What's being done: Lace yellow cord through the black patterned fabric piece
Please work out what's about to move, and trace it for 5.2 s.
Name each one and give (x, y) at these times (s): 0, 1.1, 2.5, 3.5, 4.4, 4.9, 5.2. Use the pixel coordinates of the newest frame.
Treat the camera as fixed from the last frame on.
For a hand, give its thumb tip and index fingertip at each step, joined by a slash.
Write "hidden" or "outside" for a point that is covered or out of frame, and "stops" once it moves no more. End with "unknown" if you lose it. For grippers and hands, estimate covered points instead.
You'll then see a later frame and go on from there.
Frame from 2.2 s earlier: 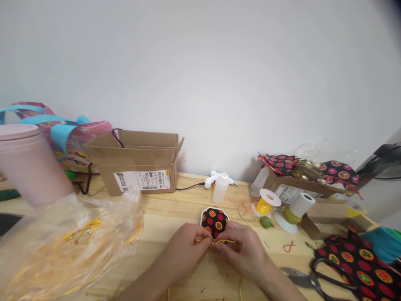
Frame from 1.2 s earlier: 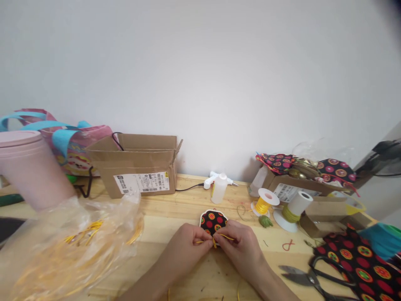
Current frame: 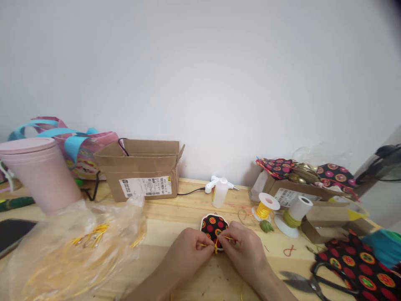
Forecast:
left hand: (214, 245)/(216, 256) (213, 245)/(214, 252) (212, 247)/(215, 262) (215, 244)/(218, 253) (215, 241)/(219, 250) (214, 242)/(218, 245) (213, 244)/(218, 240)
right hand: (223, 235)/(221, 243) (219, 245)/(215, 249) (222, 237)/(220, 245) (230, 227)/(230, 243) (222, 243)/(216, 246) (221, 244)/(216, 248) (221, 247)/(216, 250)

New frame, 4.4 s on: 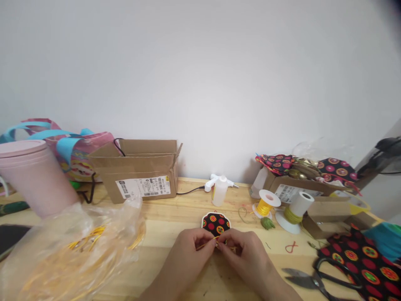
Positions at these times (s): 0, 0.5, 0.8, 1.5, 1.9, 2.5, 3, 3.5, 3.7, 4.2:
left hand: (215, 240)/(220, 249) (214, 241)/(219, 244) (214, 243)/(218, 239) (217, 246)/(219, 233) (218, 247)/(219, 237) (218, 246)/(222, 238) (218, 247)/(223, 242) (217, 242)/(222, 245) (216, 242)/(222, 246) (214, 240)/(218, 247)
right hand: (222, 242)/(217, 245) (221, 243)/(216, 247) (221, 246)/(216, 249) (217, 242)/(213, 246) (250, 244)/(246, 246) (227, 251)/(227, 246) (229, 245)/(224, 238) (237, 230)/(231, 232) (236, 232)/(230, 233) (224, 242)/(217, 247)

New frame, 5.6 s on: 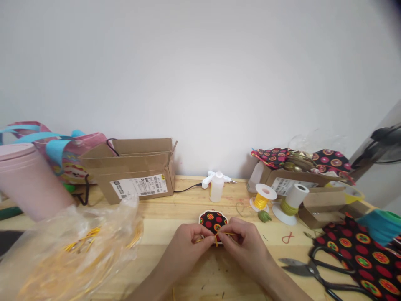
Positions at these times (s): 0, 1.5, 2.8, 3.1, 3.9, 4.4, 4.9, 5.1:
yellow cord: (216, 241) (208, 245) (213, 243) stops
left hand: (215, 236)/(217, 241) (216, 252)/(211, 250) (211, 243)/(219, 249) (211, 244)/(217, 258) (214, 243)/(220, 251) (213, 247)/(219, 257) (216, 242)/(218, 246) (215, 244)/(218, 248)
right hand: (222, 233)/(217, 237) (220, 250)/(218, 254) (219, 240)/(215, 244) (221, 239)/(216, 244) (219, 238)/(214, 242) (220, 237)/(217, 244) stops

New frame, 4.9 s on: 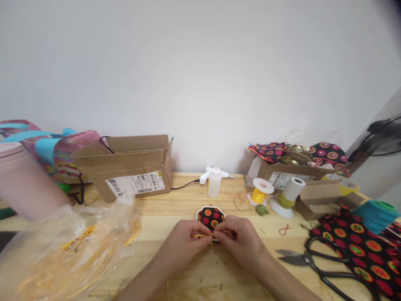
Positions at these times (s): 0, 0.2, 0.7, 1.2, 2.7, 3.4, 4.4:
left hand: (214, 236)/(216, 240) (213, 238)/(216, 242) (209, 236)/(218, 237) (211, 233)/(216, 239) (211, 236)/(213, 258) (210, 233)/(217, 245) (213, 231)/(220, 232)
right hand: (217, 232)/(214, 237) (219, 231)/(215, 237) (217, 232)/(214, 237) (219, 229)/(216, 234) (220, 228)/(217, 235) (231, 229)/(216, 222) (215, 236)/(205, 231)

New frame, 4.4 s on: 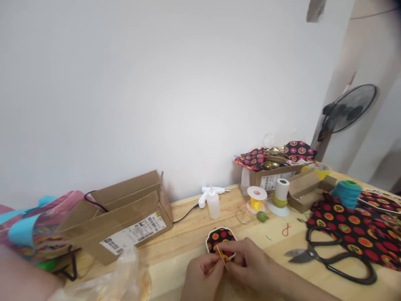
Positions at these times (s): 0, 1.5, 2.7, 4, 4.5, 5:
yellow cord: (222, 258) (216, 255) (229, 264) (230, 244) (231, 244) (227, 255)
left hand: (226, 259)/(232, 256) (223, 256)/(218, 240) (227, 261)/(223, 247) (224, 256)/(225, 260) stops
right hand: (229, 263)/(218, 261) (226, 256)/(226, 261) (237, 256)/(237, 250) (237, 228)/(239, 232) (239, 223)/(241, 227) (228, 257)/(224, 252)

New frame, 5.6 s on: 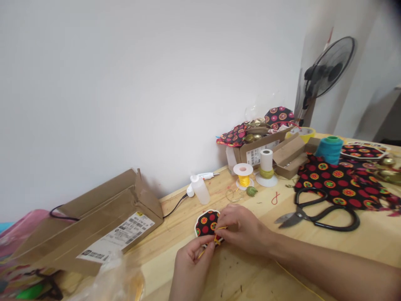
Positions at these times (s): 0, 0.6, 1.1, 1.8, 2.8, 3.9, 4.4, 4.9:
yellow cord: (216, 237) (215, 240) (216, 240) (216, 241) (217, 240) (216, 242) (216, 241) (213, 245)
right hand: (218, 230)/(215, 238) (218, 230)/(216, 237) (218, 234)/(216, 239) (219, 233)/(217, 238) (220, 229)/(218, 236) (224, 229)/(223, 238) (220, 223)/(224, 235) (223, 251)/(209, 253)

